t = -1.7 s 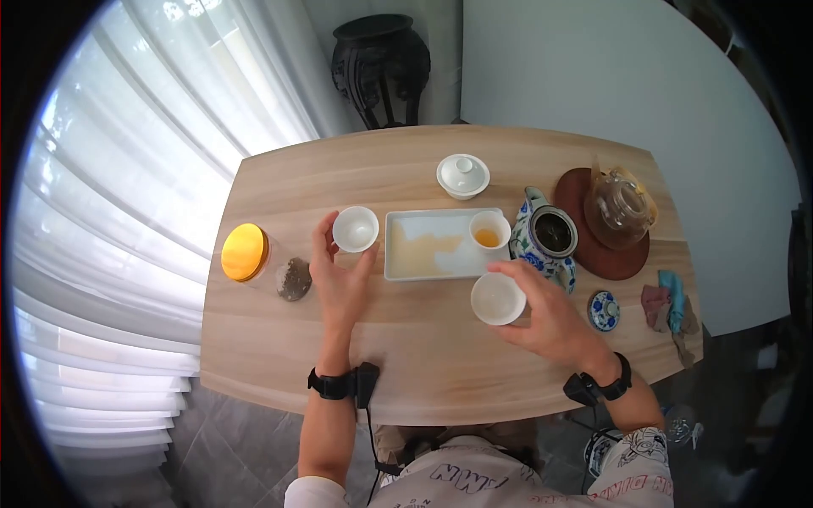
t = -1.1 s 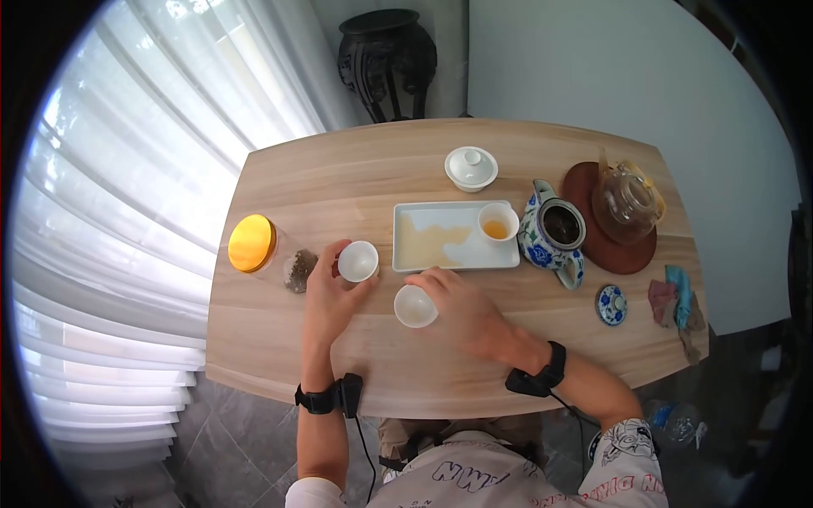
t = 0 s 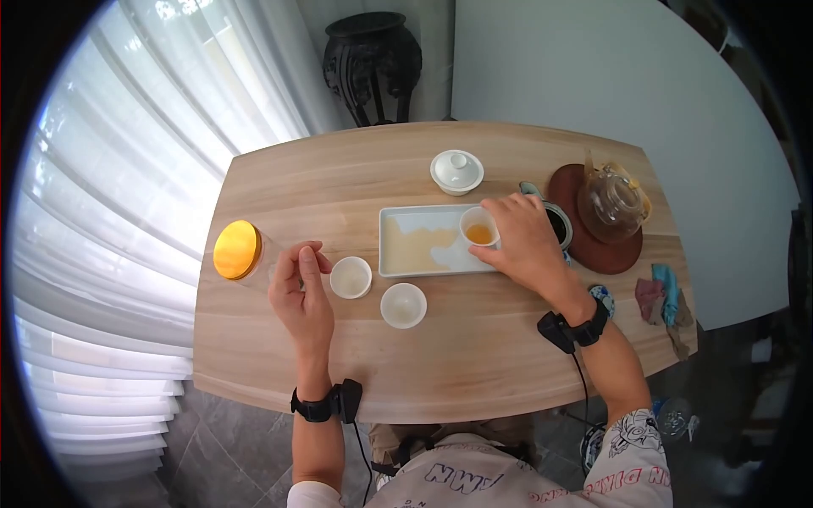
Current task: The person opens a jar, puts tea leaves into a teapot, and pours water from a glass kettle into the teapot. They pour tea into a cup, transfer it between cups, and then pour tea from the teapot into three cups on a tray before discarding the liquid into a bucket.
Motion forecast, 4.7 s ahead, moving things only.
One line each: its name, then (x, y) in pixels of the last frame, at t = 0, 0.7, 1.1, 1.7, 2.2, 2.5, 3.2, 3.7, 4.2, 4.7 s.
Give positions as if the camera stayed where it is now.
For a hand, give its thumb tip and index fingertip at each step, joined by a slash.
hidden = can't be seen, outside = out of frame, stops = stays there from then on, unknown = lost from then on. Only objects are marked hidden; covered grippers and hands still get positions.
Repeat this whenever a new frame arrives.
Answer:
small white teacup: (403, 306) (403, 306) (403, 306) (403, 306) (403, 306) (403, 306) (403, 306) (396, 310) (410, 260) (401, 277)
small white teacup: (479, 227) (593, 218) (585, 214) (574, 218) (574, 207) (495, 291) (456, 302) (460, 314) stops
left hand: (308, 250)/(317, 248) (311, 254)/(322, 254) (310, 253)/(321, 253) (309, 254)/(319, 253) (311, 252)/(321, 253) (305, 250)/(316, 251) (366, 299)/(352, 246) (358, 306)/(349, 255) (353, 295)/(336, 242) (356, 284)/(335, 234)
right hand: (477, 246)/(489, 209) (588, 241)/(587, 197) (587, 235)/(574, 192) (579, 232)/(557, 193) (570, 234)/(566, 186) (495, 319)/(497, 267) (460, 331)/(455, 272) (401, 331)/(387, 285) (408, 286)/(400, 228) (403, 300)/(392, 246)

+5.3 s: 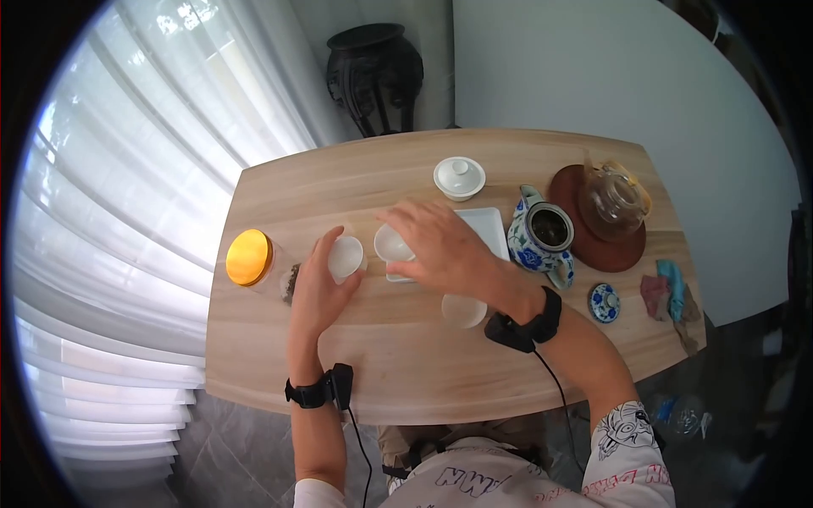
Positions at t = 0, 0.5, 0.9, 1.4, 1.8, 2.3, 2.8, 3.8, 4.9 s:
small white teacup: (346, 257) (354, 180) (365, 179) stops
small white teacup: (394, 244) (393, 172) (395, 174) (402, 176) stops
small white teacup: (464, 307) (464, 307) (464, 307) (464, 307) (466, 325) (456, 306) (457, 300) (506, 165) (507, 166)
blue and white teapot lid: (605, 304) (605, 304) (605, 304) (605, 304) (605, 304) (605, 304) (605, 304) (605, 304) (554, 221)
left hand: (360, 272)/(342, 227) (368, 193)/(347, 160) (377, 192)/(358, 159) (363, 207)/(350, 183) (353, 243)/(359, 241) (394, 266)/(396, 258) (384, 263)/(386, 254) (367, 258)/(368, 246) (370, 258)/(370, 248)
right hand: (393, 266)/(382, 218) (395, 188)/(388, 151) (396, 191)/(388, 157) (455, 311)/(450, 260) (460, 319)/(456, 293) (456, 300)/(457, 290) (461, 319)/(453, 268) (504, 168)/(505, 138) (563, 224)/(566, 211)

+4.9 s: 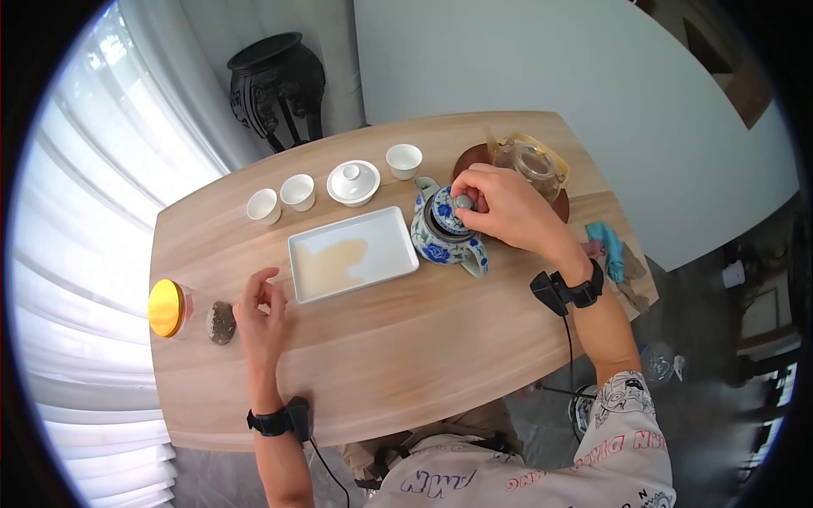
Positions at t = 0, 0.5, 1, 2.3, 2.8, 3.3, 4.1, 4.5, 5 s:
white rectangular tray: (352, 254) (352, 254) (352, 254) (352, 254) (353, 252) (352, 254) (358, 274) stops
left hand: (276, 284)/(275, 274) (258, 281)/(258, 273) (261, 280)/(262, 277) (281, 278)/(276, 285) (294, 280)/(286, 288) (297, 285)/(290, 290) (300, 306)/(294, 315) stops
right hand: (462, 212)/(465, 197) (456, 222)/(459, 198) (415, 309)/(410, 285) (399, 276)/(394, 265) (400, 277)/(396, 278) (401, 279)/(397, 279) (402, 300)/(407, 300) (419, 291)/(430, 288) (420, 279)/(431, 287)

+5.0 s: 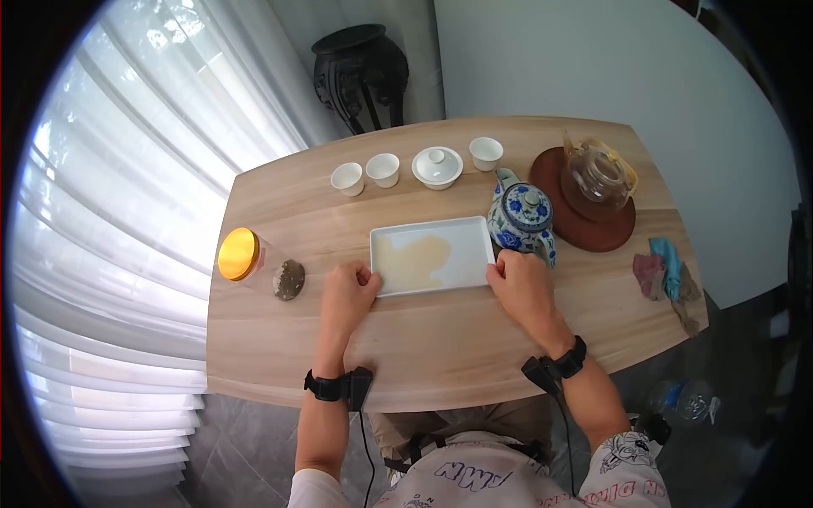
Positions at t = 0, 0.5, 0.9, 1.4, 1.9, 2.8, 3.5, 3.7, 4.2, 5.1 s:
white rectangular tray: (432, 257) (429, 257) (429, 256) (430, 257) (427, 258) (410, 269) (472, 309) (493, 330) (543, 367) (656, 408)
left hand: (376, 276)/(367, 283) (369, 273)/(363, 279) (370, 271)/(369, 270) (369, 270)/(371, 269) (361, 267)/(363, 259) (334, 278)/(329, 264) (399, 317)/(402, 299) (421, 331)/(428, 314) (479, 356)/(485, 338) (286, 336)/(305, 340)
right hand: (492, 265)/(501, 274) (487, 267)/(500, 278) (485, 270)/(497, 280) (487, 268)/(498, 278) (484, 274)/(492, 275) (467, 282)/(455, 284) (529, 328)/(517, 312) (551, 354)/(539, 337) (590, 397)/(580, 382) (670, 451)/(668, 439)

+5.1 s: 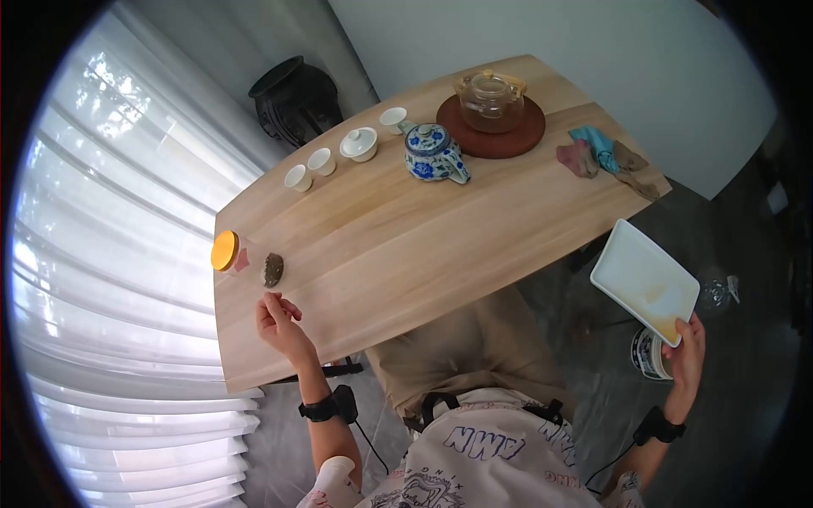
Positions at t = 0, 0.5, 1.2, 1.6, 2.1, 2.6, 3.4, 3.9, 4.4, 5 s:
white rectangular tray: (645, 281) (588, 230) (548, 205) (573, 173) (600, 149) (601, 152) stops
left hand: (265, 293)/(282, 296) (451, 253)/(452, 249) (502, 214)/(503, 220) (532, 182)/(532, 191) (568, 153)/(566, 164) (566, 150)/(567, 163) (575, 154)/(574, 166) (574, 155)/(572, 167) (568, 158)/(566, 168) (573, 162)/(571, 172)
right hand: (681, 316)/(674, 306) (633, 250)/(622, 242) (594, 209)/(581, 208) (619, 172)/(608, 181) (637, 149)/(630, 159) (636, 154)/(629, 162) (643, 156)/(637, 163) stops

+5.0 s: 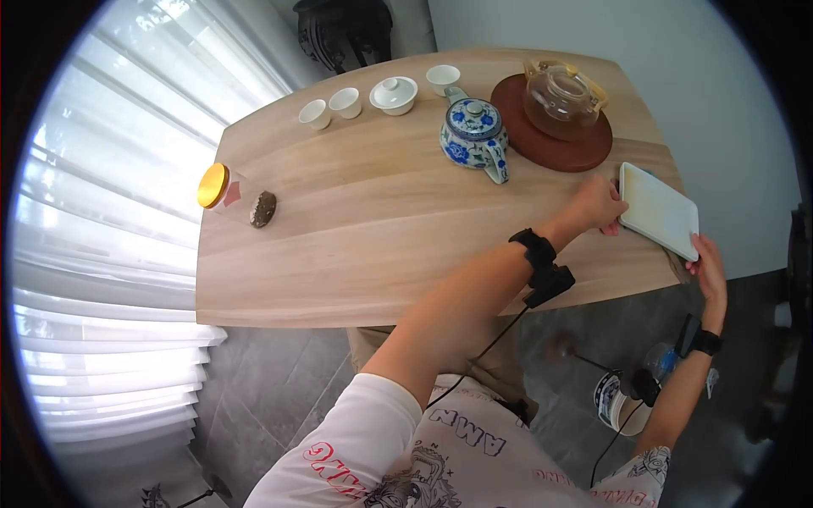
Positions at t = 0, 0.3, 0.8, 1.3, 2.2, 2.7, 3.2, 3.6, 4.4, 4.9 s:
white rectangular tray: (659, 211) (659, 217) (654, 211) (646, 212) (673, 222) (714, 254) (717, 377) (672, 445) (680, 435) (686, 435)
left hand: (625, 206)/(618, 215) (624, 214)/(618, 222) (617, 212)/(611, 215) (606, 209)/(601, 212) (633, 195)/(628, 201) (646, 215)/(642, 218) (592, 243)/(592, 241) (535, 248)/(539, 245) (522, 262)/(525, 257) (515, 270)/(517, 267)
right hand: (694, 234)/(686, 235) (694, 242)/(686, 242) (692, 235)/(683, 235) (682, 230)/(673, 231) (701, 255)/(691, 248) (731, 296)/(723, 287) (709, 415)/(708, 408) (665, 464)/(665, 465) (672, 452)/(677, 455) (670, 459)/(667, 458)

